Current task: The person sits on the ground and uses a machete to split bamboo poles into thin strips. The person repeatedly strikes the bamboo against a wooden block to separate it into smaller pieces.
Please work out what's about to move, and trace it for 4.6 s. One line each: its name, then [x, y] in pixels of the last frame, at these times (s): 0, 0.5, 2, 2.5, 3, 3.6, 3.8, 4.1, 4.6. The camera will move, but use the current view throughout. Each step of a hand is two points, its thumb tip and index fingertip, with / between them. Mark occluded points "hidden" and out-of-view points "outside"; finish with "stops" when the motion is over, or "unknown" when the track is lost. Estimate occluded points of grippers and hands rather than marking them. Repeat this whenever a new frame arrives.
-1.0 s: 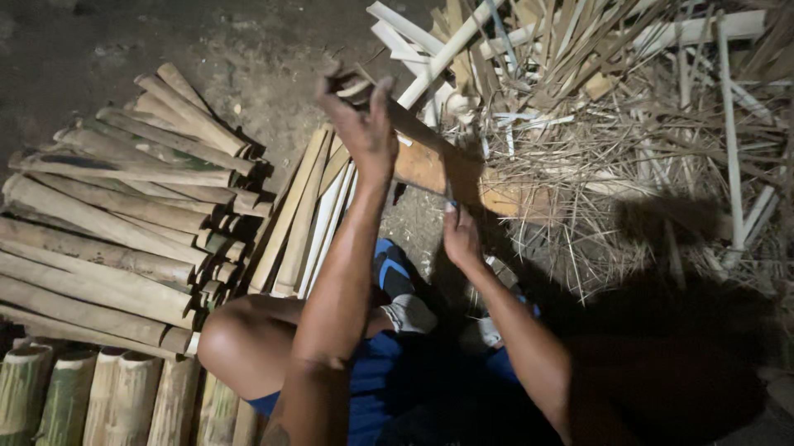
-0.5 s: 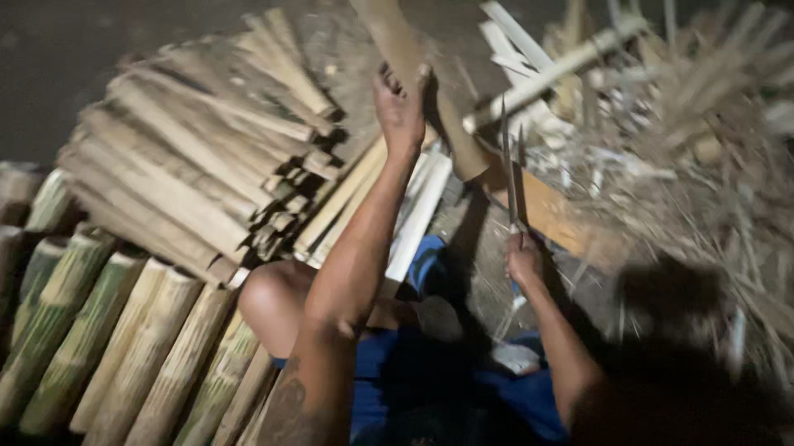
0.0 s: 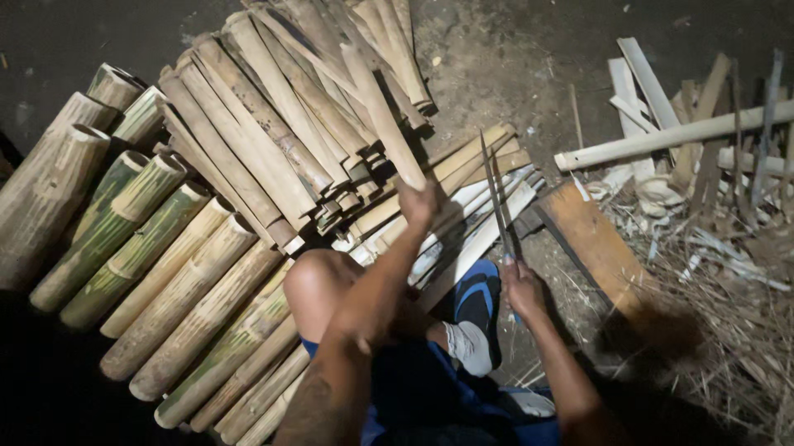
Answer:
blue-handled machete: [496, 204] [538, 208] [586, 259] [685, 238] outside outside outside outside outside
split bamboo piece with pale inside: [483, 242] [483, 242] [502, 226] [635, 150] [753, 327] [746, 341] [749, 343] [780, 357] [777, 348]
left hand: [429, 173]/[403, 167] [506, 198]/[508, 167] [490, 239]/[485, 220] [613, 181]/[603, 140] [709, 325]/[758, 266] [702, 340]/[755, 287] [704, 341]/[756, 287] [727, 349]/[772, 288] [703, 236]/[758, 176]
right hand: [511, 260]/[506, 278] [537, 274]/[542, 281] [572, 312]/[580, 311] [637, 332]/[653, 320] [738, 404]/[781, 378] [730, 405]/[743, 376] [729, 405]/[742, 372] [733, 412]/[765, 399] [779, 384]/outside

